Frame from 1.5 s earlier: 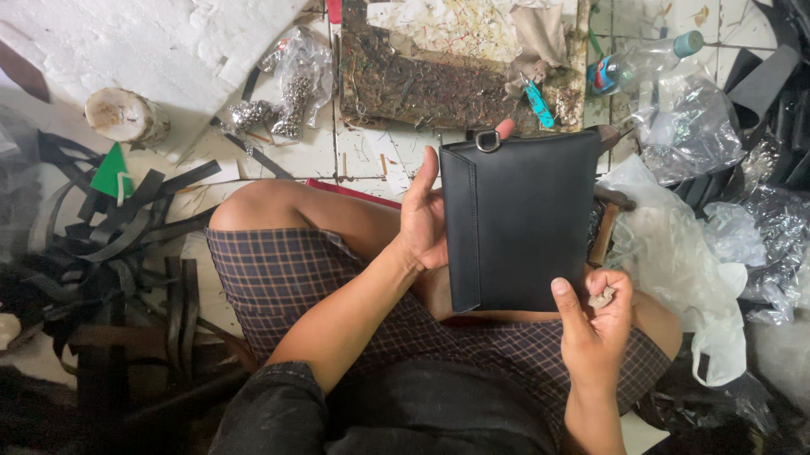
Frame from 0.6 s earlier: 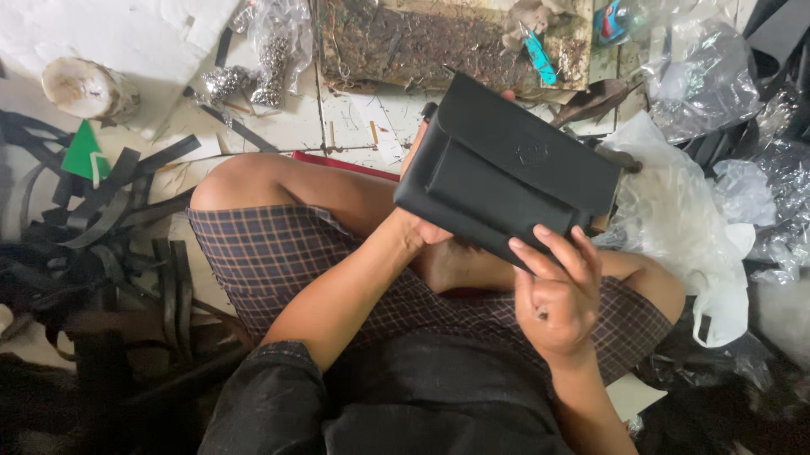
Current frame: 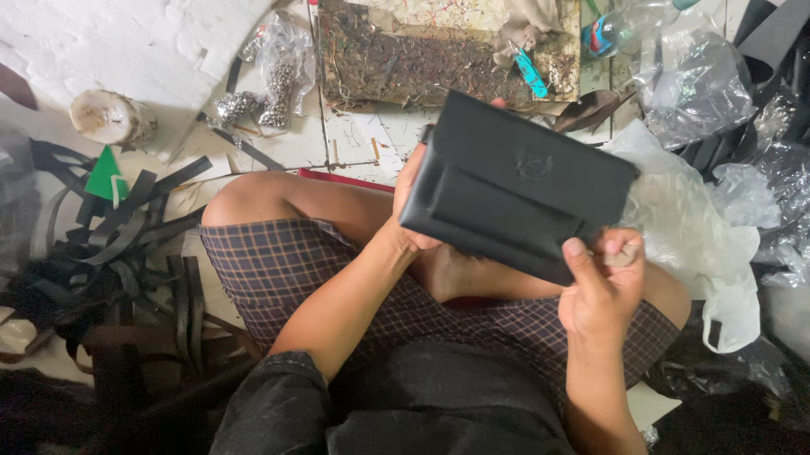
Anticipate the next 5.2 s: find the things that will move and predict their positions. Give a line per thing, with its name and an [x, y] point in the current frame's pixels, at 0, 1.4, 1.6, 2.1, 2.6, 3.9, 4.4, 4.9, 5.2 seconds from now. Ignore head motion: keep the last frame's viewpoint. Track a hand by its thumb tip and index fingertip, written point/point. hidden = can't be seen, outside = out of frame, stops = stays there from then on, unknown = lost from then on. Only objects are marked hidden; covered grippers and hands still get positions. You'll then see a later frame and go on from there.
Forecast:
black leather clutch with embossed logo: [516, 187] [514, 134] [505, 130] [514, 135] [554, 153] [525, 237] [284, 298] [285, 293] [283, 300]
small beige rubber wad: [620, 257] [468, 259] [457, 274] [489, 343] [655, 219] [646, 201] [440, 96] [468, 152] [468, 152]
teal thread snips: [530, 73] [530, 73] [530, 73] [530, 73] [530, 73] [530, 73] [530, 73] [510, 53] [437, 69]
beige cloth rag: [529, 25] [529, 25] [529, 25] [529, 25] [529, 25] [529, 25] [529, 25] [529, 25] [527, 3]
left hand: [441, 156]/[470, 160] [459, 176]/[471, 165] [456, 170]/[471, 158] [458, 174]/[473, 165] [472, 185]/[484, 181] [473, 281]/[499, 211] [285, 341]/[254, 320] [216, 297]/[187, 288] [213, 307]/[199, 313]
right hand: [582, 250]/[617, 261] [470, 256]/[489, 262] [455, 280]/[474, 285] [459, 324]/[479, 324] [625, 216]/[644, 223] [622, 205]/[634, 193] [458, 90]/[468, 83] [509, 73]/[518, 72] [516, 52]/[535, 38]

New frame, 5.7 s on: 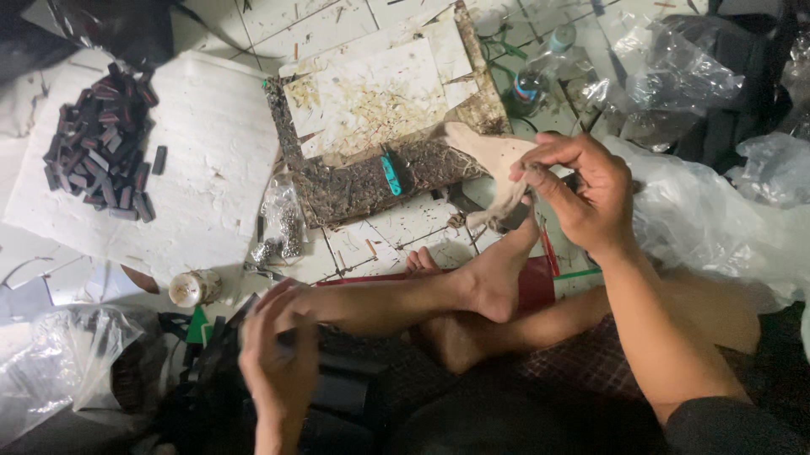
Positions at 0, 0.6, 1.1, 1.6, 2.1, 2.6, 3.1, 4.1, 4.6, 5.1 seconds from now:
beige cloth rag: [500, 167] [590, 203] [607, 189] [723, 118] [712, 105] [731, 102] [706, 104] [671, 108] [580, 195] [485, 285]
clear plastic bottle with green cap: [543, 67] [543, 67] [543, 67] [543, 67] [559, 72] [622, 66] [632, 48] [581, 73] [543, 109] [543, 109]
left hand: [309, 324]/[297, 300] [573, 184]/[578, 167] [640, 131]/[636, 131] [671, 120]/[679, 107] [575, 97]/[558, 61] [619, 105]/[663, 49] [626, 84]/[690, 40] [589, 100]/[586, 69] [459, 206]/[455, 153] [315, 439]/[253, 438]
right hand: [530, 173]/[538, 173] [626, 216]/[640, 144] [649, 161]/[641, 127] [747, 117]/[723, 110] [735, 103]/[722, 99] [751, 95]/[754, 88] [723, 104]/[721, 100] [689, 107]/[683, 107] [624, 124]/[623, 124] [428, 334]/[427, 338]

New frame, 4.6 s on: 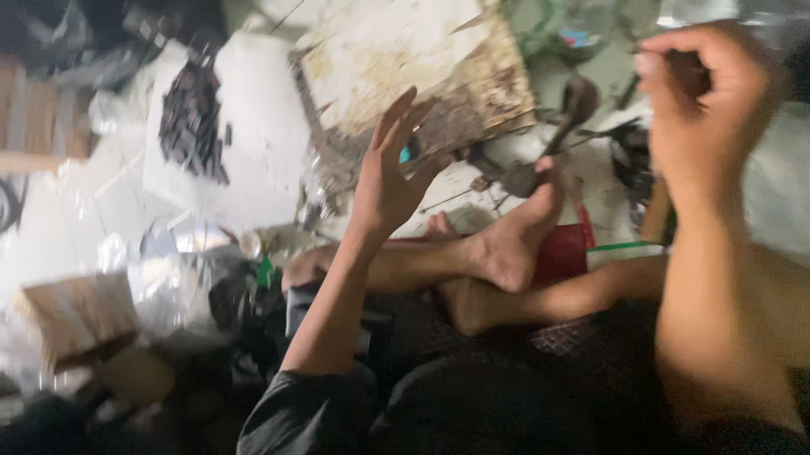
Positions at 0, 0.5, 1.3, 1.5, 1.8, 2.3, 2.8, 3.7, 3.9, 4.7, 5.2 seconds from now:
black leather clutch with embossed logo: [348, 331] [348, 331] [316, 331] [329, 328] [338, 325] [338, 327] [340, 326] [345, 346] [349, 343] [407, 320] [404, 316]
beige cloth rag: [580, 149] [475, 237] [440, 281] [445, 283] [449, 285] [448, 290] [425, 296] [435, 338] [434, 328] [437, 307] [439, 295]
left hand: [444, 161]/[436, 103] [318, 355]/[276, 344] [361, 345]/[364, 337] [363, 346]/[381, 333] [366, 348]/[384, 334] [367, 353]/[385, 339] [367, 352]/[385, 337] [380, 375]/[385, 337] [376, 365]/[382, 348] [406, 307]/[422, 294] [405, 304]/[427, 293]
right hand: [658, 59]/[658, 60] [399, 286]/[398, 289] [386, 315]/[382, 315] [389, 314]/[387, 314] [392, 316]/[391, 317] [393, 319]/[393, 319] [376, 340]/[376, 338] [404, 346]/[406, 335] [407, 336]/[411, 334] [420, 299]/[415, 300] [415, 299]/[414, 302]

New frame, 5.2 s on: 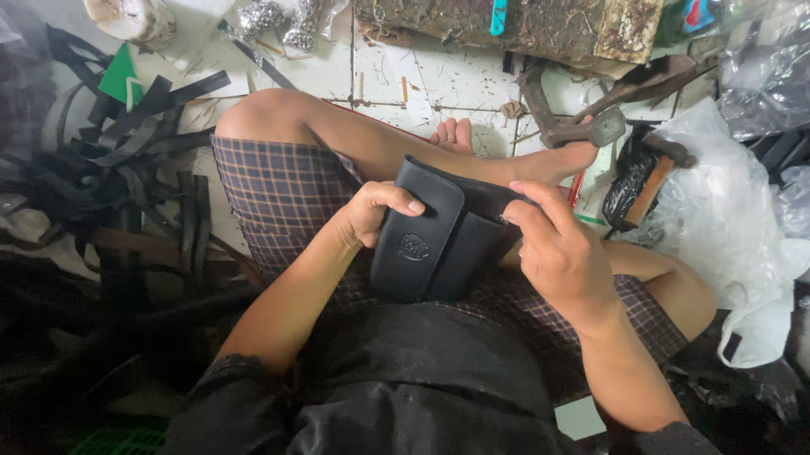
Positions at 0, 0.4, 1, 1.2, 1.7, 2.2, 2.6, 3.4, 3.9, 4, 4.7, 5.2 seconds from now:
black leather clutch with embossed logo: [443, 231] [440, 228] [448, 225] [462, 224] [476, 217] [488, 210] [446, 123] [550, 100] [698, 117] [703, 121] [791, 111] outside
beige cloth rag: [509, 217] [507, 211] [550, 235] [542, 233] [526, 229] [589, 248] [655, 205] [629, 18] stops
left hand: [423, 216]/[445, 209] [425, 214]/[446, 209] [417, 209]/[440, 196] [408, 200]/[426, 190] unknown
right hand: [520, 216]/[507, 219] [513, 212]/[506, 216] [560, 224]/[555, 232] [522, 240]/[526, 247] [507, 266]/[508, 240] [692, 243]/[685, 242] [779, 169]/[785, 164] [572, 156]/[611, 111] [681, 174]/[725, 156] [689, 166]/[732, 142] [778, 171]/[803, 163] [750, 186]/[805, 171]

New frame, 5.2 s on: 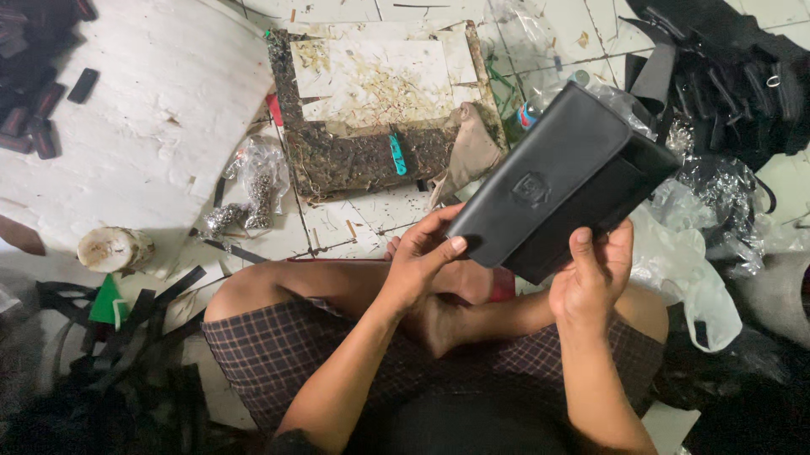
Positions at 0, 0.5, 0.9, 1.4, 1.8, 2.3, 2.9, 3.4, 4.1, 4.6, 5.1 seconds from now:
black leather clutch with embossed logo: [563, 183] [548, 172] [472, 233] [499, 264] [496, 277] [445, 237] outside hidden hidden hidden hidden
left hand: [463, 244]/[466, 213] [468, 243]/[457, 214] [416, 232]/[408, 210] [453, 267]/[441, 255] [453, 256]/[442, 246] [395, 202]/[395, 197] [429, 226]/[437, 222] [447, 255]/[440, 242] [491, 279]/[474, 264] [455, 298]/[452, 302] [447, 269]/[446, 272]
right hand: [582, 229]/[606, 209] [536, 241]/[564, 201] [488, 276]/[494, 256] [514, 261]/[516, 249] [511, 257]/[518, 238] [488, 277]/[489, 242] outside [469, 305]/[457, 299] [641, 365]/[653, 357] [621, 281]/[637, 266] [559, 182]/[566, 177]

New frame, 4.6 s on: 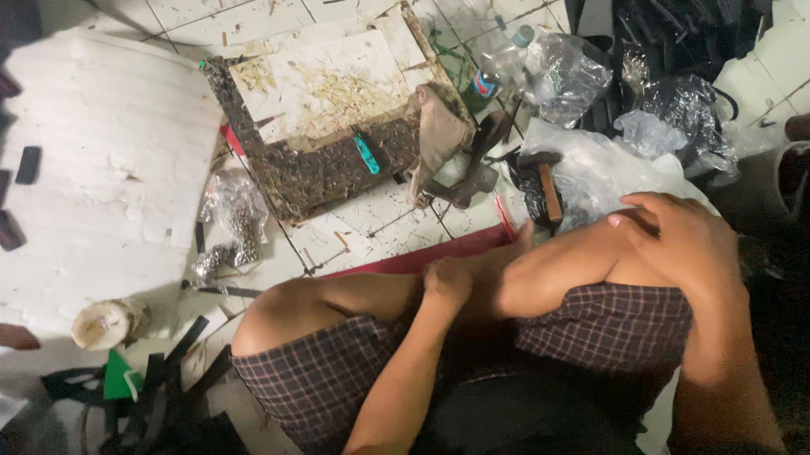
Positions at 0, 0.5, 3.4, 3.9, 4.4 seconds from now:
black leather clutch with card slots: hidden hidden hidden [549, 144] [522, 157]
left hand: [462, 281]/[460, 285] [448, 256]/[446, 258] [649, 186]/[628, 145] [474, 199]/[515, 194] [463, 203]/[470, 218]
right hand: [618, 227]/[629, 209] [536, 145]/[541, 138] unknown

